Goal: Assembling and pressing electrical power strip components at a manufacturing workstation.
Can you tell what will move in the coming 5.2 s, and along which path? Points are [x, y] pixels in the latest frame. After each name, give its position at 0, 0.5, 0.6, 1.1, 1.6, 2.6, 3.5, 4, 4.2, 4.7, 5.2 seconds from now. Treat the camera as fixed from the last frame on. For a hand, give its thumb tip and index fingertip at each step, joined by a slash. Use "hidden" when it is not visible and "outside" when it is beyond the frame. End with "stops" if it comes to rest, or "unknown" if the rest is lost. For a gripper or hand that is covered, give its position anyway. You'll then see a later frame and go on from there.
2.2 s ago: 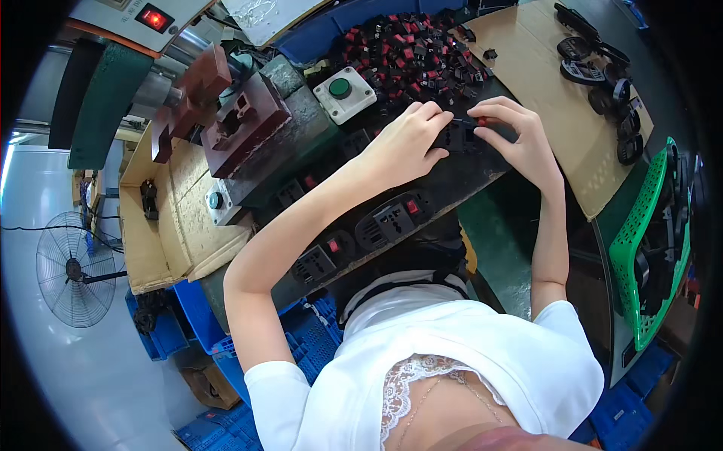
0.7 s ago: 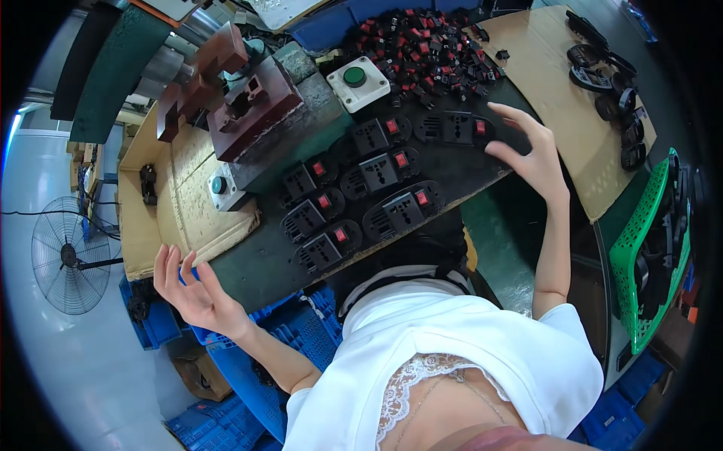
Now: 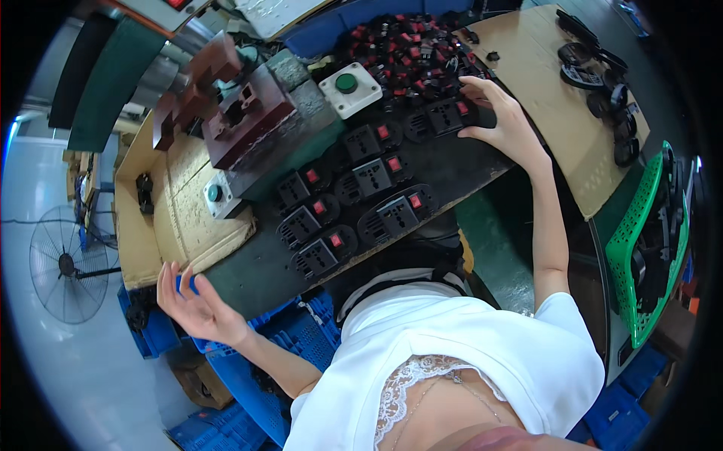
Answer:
black oval faceplate: [583, 77] [582, 78] [578, 77] [587, 75] [323, 136] [244, 265] stops
black socket module: hidden hidden hidden [190, 141] [190, 141] hidden [261, 253] [251, 239] [259, 236] [211, 257] [217, 264]
left hand: [192, 277]/[165, 268] [174, 301]/[152, 298] [177, 297]/[155, 293] [196, 296]/[176, 296] [212, 293]/[195, 290] [196, 226]/[172, 213] [292, 233]/[281, 218] [271, 244]/[247, 221] [276, 243]/[264, 210] [211, 266]/[197, 236] [238, 263]/[213, 240]
right hand: [464, 133]/[461, 77] [589, 82]/[593, 82] [581, 79]/[588, 86] [567, 61]/[584, 62] [373, 146]/[368, 125] [195, 137]/[190, 131] [288, 236]/[266, 227] [507, 37]/[511, 37] [538, 47]/[543, 47] [522, 50]/[521, 44] [499, 43]/[498, 40]

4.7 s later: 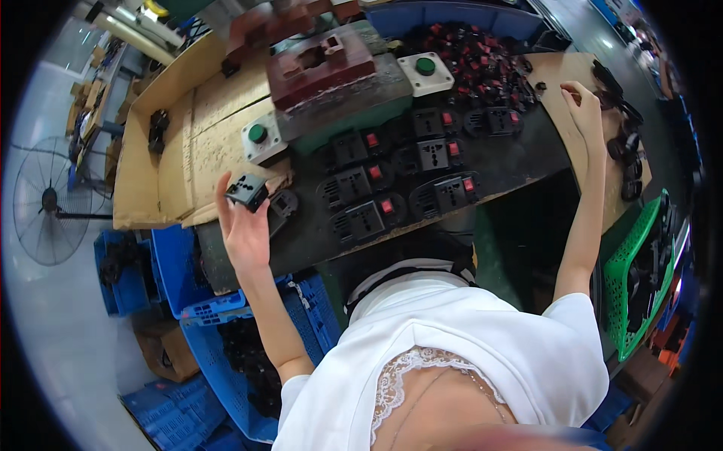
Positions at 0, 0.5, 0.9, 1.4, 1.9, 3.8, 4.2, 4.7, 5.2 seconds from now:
black oval faceplate: [279, 209] [279, 209] [279, 209] [274, 212] [260, 227] [284, 204] stops
black socket module: [247, 192] [244, 205] [243, 215] [263, 213] [251, 222] [281, 203] stops
black socket module: [230, 67] [230, 67] [230, 67] [230, 67] [230, 67] [230, 67] [230, 67] [243, 59] [209, 97]
red rocker switch: hidden hidden hidden [308, 178] [272, 204] [297, 194] stops
left hand: [237, 205]/[226, 170] [267, 210]/[241, 180] [267, 221]/[243, 198] [278, 224]/[260, 209] [271, 232]/[250, 222] [287, 219]/[268, 186] [257, 195]/[237, 169] [248, 75]/[245, 47] [208, 102]/[204, 91]
right hand: [565, 90]/[565, 85] [545, 78]/[544, 76] [555, 72]/[555, 67] [323, 184]/[309, 168] [290, 201]/[275, 192] [386, 117]/[371, 113] [559, 74]/[551, 58] [617, 172]/[626, 165] [617, 135]/[615, 127]

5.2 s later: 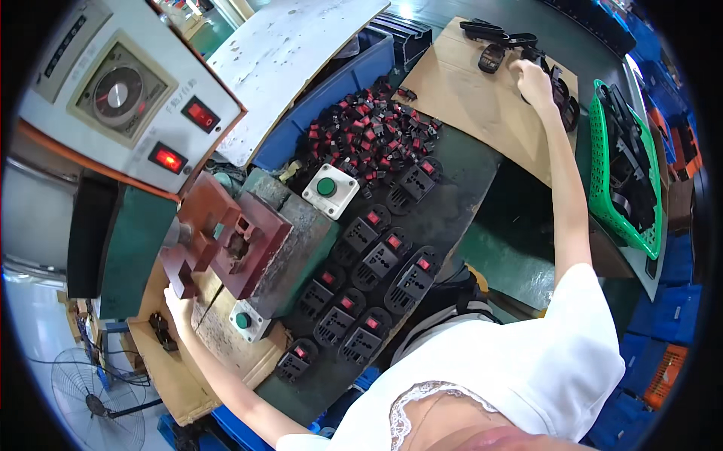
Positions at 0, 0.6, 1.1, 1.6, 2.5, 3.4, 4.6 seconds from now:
black oval faceplate: [529, 64] [445, 21] [313, 385] [316, 376] [316, 376] [316, 376] [322, 372]
black socket module: [186, 296] [192, 385] [283, 445] [305, 391] [300, 390] [316, 392] [320, 377]
left hand: [186, 284]/[177, 277] [185, 397]/[188, 374] [313, 430]/[273, 424] [321, 383]/[305, 376] [317, 386]/[299, 375] [335, 385]/[312, 377] [339, 379]/[321, 372]
right hand: [521, 74]/[514, 67] [449, 37]/[445, 32] [330, 380]/[298, 388] [404, 180]/[398, 166] [406, 135]/[402, 126] [343, 346]/[330, 348] [339, 357]/[323, 356]

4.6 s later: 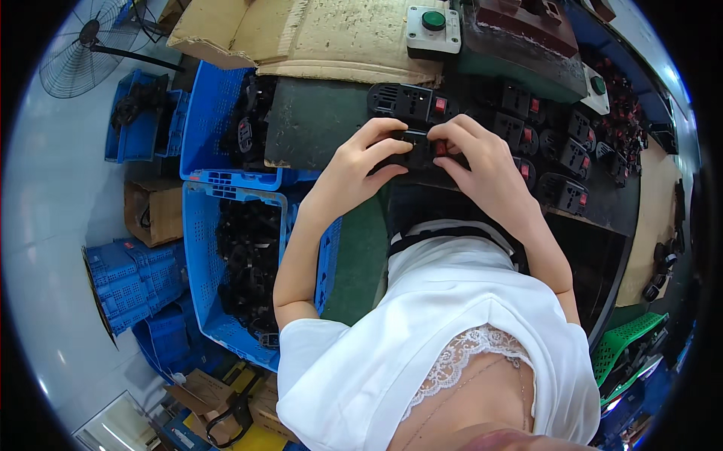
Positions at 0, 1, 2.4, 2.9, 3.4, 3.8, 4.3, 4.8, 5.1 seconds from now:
black oval faceplate: hidden hidden hidden hidden hidden hidden hidden [685, 264] [680, 153]
black socket module: hidden hidden hidden outside outside outside outside [287, 37] [349, 33]
left hand: [404, 175]/[408, 147] [380, 166]/[375, 131] [389, 158]/[368, 104] outside outside outside [312, 11]/outside [306, 60]/[275, 13] [329, 38]/[342, 3]
right hand: [443, 159]/[440, 139] [442, 161]/[441, 144] [554, 146]/[564, 134] [642, 174]/[644, 171] [671, 268]/[679, 277] [657, 251]/[657, 260] [663, 250]/[665, 251] unknown

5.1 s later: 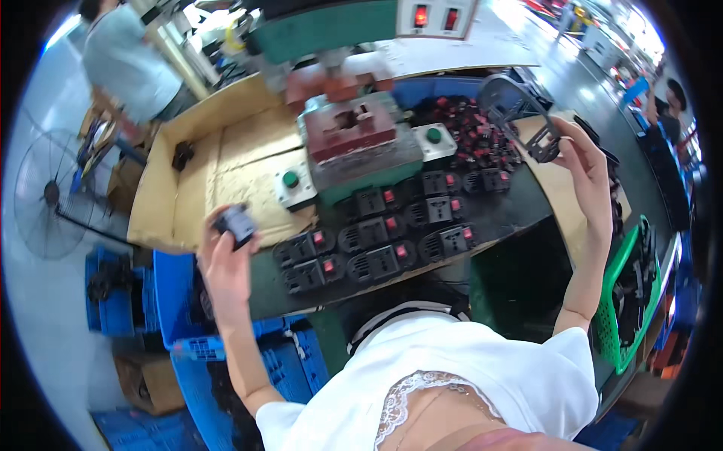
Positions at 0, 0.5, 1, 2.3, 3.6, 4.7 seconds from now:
black oval faceplate: [521, 115] [262, 235] [259, 219] stops
black socket module: [235, 225] [229, 270] [232, 237] [252, 216] stops
left hand: [224, 236]/[225, 204] [259, 274]/[217, 243] [249, 244]/[229, 219] [253, 223]/[246, 210] [253, 233]/[239, 212] [231, 235]/[216, 195]
right hand: [561, 140]/[548, 118] [298, 202]/[284, 202] [280, 191]/[267, 190] [483, 131]/[481, 118] [279, 201]/[262, 188] [277, 195]/[260, 187]

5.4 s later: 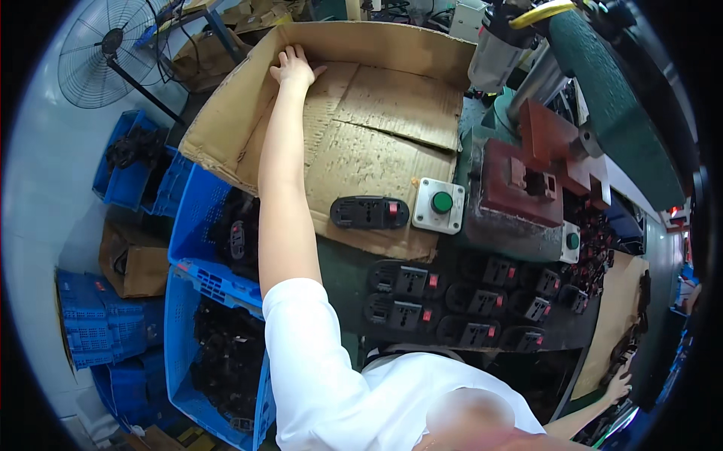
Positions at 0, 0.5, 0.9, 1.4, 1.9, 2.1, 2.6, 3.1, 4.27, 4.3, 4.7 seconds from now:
glossy black oval faceplate: hidden hidden hidden [620, 355] [611, 363] [615, 377] [637, 312] [585, 254] [578, 336] stops
black socket module: hidden hidden [312, 63] [328, 82] [313, 77] [330, 85] [352, 113] [329, 133] [585, 297] [586, 299] [607, 306]
black socket module: hidden hidden hidden [338, 70] hidden hidden hidden [387, 116] stops
black socket module: hidden hidden hidden [335, 86] hidden hidden hidden [372, 144] stops
left hand: [324, 71]/[297, 44] [310, 71]/[295, 56] [325, 78]/[304, 56] [338, 104]/[323, 51] [318, 86]/[320, 60] [340, 93]/[342, 73] [355, 120]/[365, 99] [313, 124]/[331, 110] [573, 306]/[603, 293] [573, 310]/[604, 296] [618, 302]/[620, 294]
right hand: [619, 374]/[633, 365] [613, 367]/[617, 371] [613, 369]/[616, 373] [613, 361]/[612, 369] [604, 362]/[614, 360] [614, 372]/[623, 374] [643, 325]/[642, 312] [615, 260]/[595, 250] [585, 344]/[584, 330] [584, 344]/[584, 329] [578, 343]/[588, 334]

